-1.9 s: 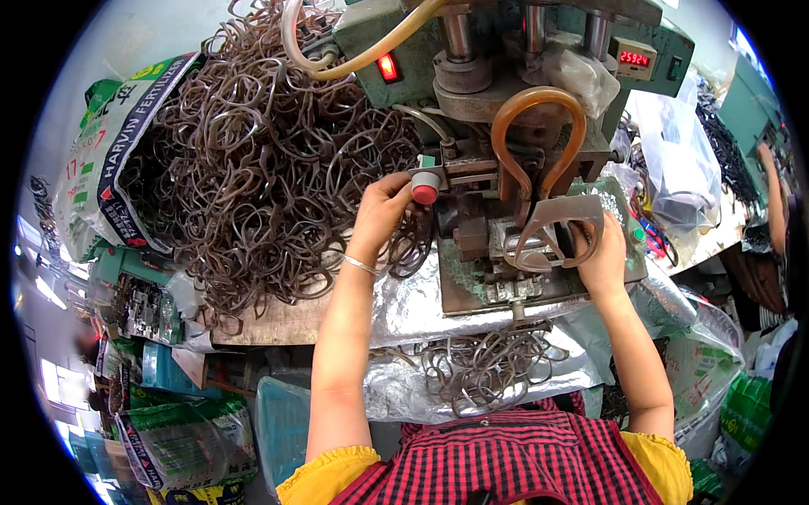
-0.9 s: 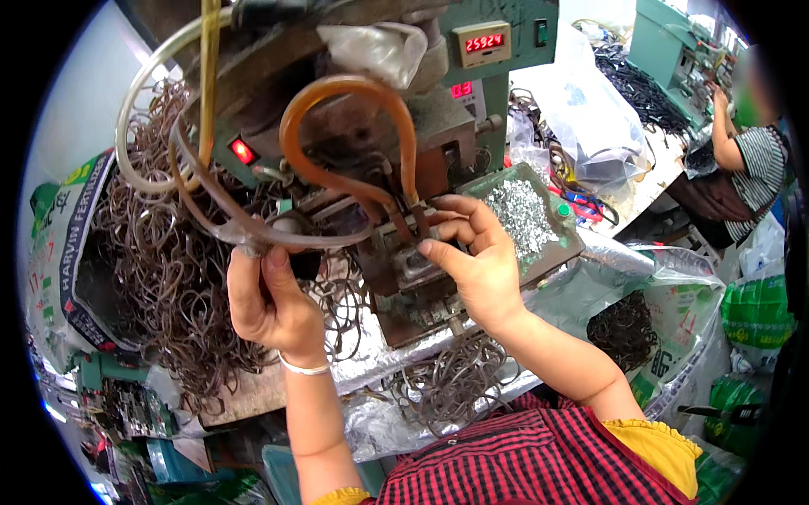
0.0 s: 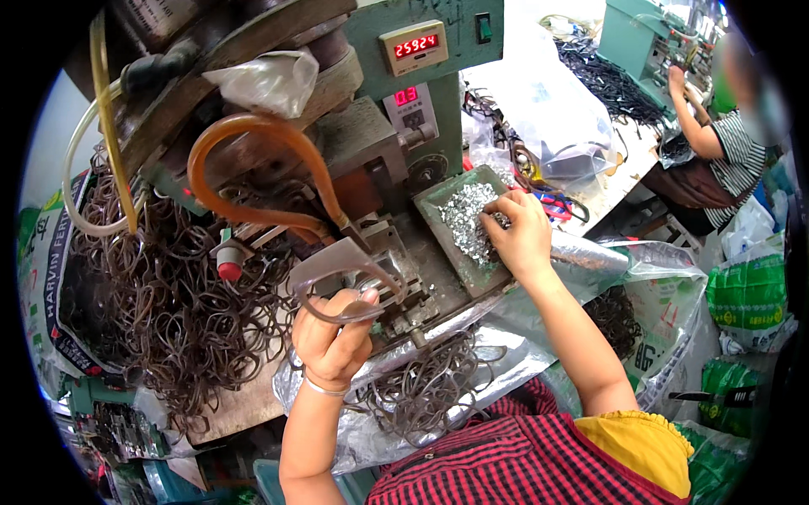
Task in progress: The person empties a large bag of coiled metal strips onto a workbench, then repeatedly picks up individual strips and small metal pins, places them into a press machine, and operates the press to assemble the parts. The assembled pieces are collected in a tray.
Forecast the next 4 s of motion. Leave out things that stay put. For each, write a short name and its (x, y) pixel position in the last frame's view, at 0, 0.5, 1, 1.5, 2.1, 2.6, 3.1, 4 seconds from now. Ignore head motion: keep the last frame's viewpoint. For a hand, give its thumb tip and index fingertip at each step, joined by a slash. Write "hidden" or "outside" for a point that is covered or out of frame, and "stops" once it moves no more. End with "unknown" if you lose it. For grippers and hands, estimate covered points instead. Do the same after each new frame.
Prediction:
brown eyeglass frame: (344, 278) (403, 257) (403, 257) (403, 257) hidden hidden hidden hidden
brown eyeglass frame: hidden hidden hidden (260, 293) (261, 282) (343, 282) (415, 239) (415, 239)
left hand: (362, 307)/(373, 301) (220, 375)/(211, 357) (287, 313)/(287, 314) (261, 329)/(254, 317) (290, 319)/(283, 306) (362, 310)/(372, 303) (238, 333)/(235, 319) (318, 473)/(326, 468)
right hand: (485, 220)/(490, 216) (502, 209)/(506, 202) (486, 229)/(485, 221) (395, 251)/(391, 225) (402, 294)/(381, 245) (484, 208)/(487, 204) (478, 222)/(479, 216) (480, 257)/(474, 245)

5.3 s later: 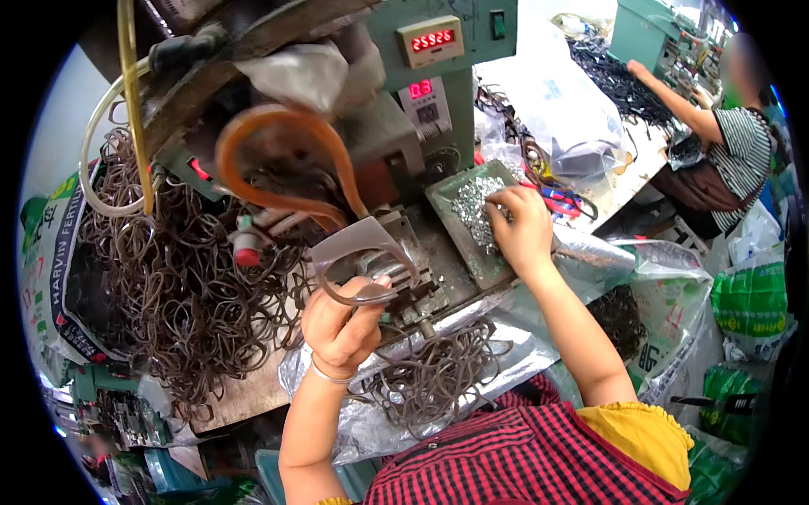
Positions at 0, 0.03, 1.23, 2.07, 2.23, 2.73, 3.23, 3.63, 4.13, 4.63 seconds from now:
brown eyeglass frame: (363, 259) (364, 259) (474, 213) (474, 213) (474, 213) (474, 213) hidden hidden hidden hidden
brown eyeglass frame: hidden hidden hidden (288, 300) (286, 303) (265, 295) (361, 262) (364, 263) (383, 262) (383, 262)
left hand: (370, 299)/(383, 289) (370, 298)/(382, 288) (364, 314)/(363, 302) (294, 311)/(307, 312) (306, 325)/(300, 322) (263, 319)/(249, 308) (368, 299)/(387, 286) (369, 293)/(387, 288) (294, 312)/(297, 301) (311, 311)/(310, 303)
right hand: (490, 206)/(493, 201) (491, 209)/(492, 204) (506, 206)/(507, 197) (515, 257)/(509, 247) (429, 242)/(420, 226) (390, 261)/(391, 211) (486, 218)/(491, 209) (495, 204)/(497, 199) (506, 217)/(504, 210) (528, 235)/(527, 226)

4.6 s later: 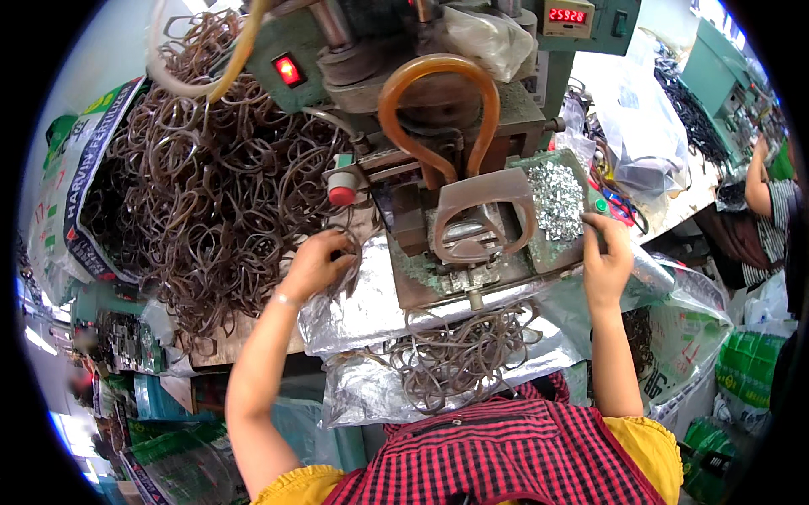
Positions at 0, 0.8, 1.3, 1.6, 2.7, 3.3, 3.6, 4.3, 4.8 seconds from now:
brown eyeglass frame: (346, 256) (293, 214) (397, 192) (473, 216) (482, 218) (482, 218) (482, 218) hidden hidden
brown eyeglass frame: hidden hidden hidden hidden hidden (320, 201) (304, 226) (405, 193) (467, 218)
left hand: (349, 258)/(351, 249) (312, 254)/(299, 242) (391, 248)/(406, 227) (441, 256)/(463, 248) (282, 182)/(284, 174) (316, 249)/(310, 233) (314, 258)/(310, 251) (400, 254)/(413, 244) (443, 259)/(459, 252)
right hand: (590, 230)/(591, 221) (485, 207)/(494, 171) (507, 226)/(502, 186) (555, 208)/(562, 201) (564, 203)/(565, 195) (546, 226)/(543, 210) (480, 208)/(488, 176) (539, 228)/(541, 195) (564, 193)/(567, 188)

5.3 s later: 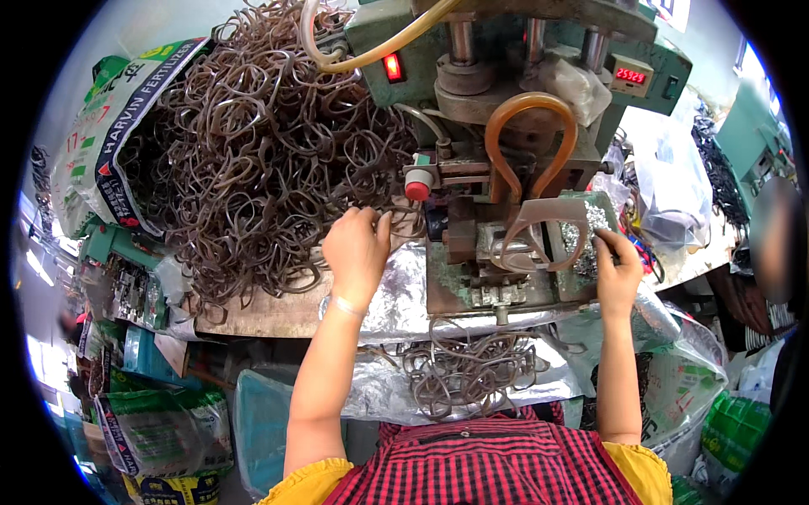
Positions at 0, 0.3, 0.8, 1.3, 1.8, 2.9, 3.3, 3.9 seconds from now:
brown eyeglass frame: hidden (387, 239) (386, 205) (367, 162) (536, 228) (541, 236) stops
left hand: (391, 220)/(376, 221) (378, 236)/(368, 239) (365, 235)/(361, 220) (361, 205)/(346, 177) (480, 268)/(508, 259) (229, 79)/(230, 73) (236, 52)/(231, 49) (348, 243)/(341, 215)
right hand: (601, 243)/(603, 233) (602, 252)/(605, 244) (568, 248)/(570, 232) (525, 226)/(535, 195) (585, 251)/(593, 243) (589, 236)/(591, 226) (615, 288)/(617, 281) (532, 228)/(545, 199)

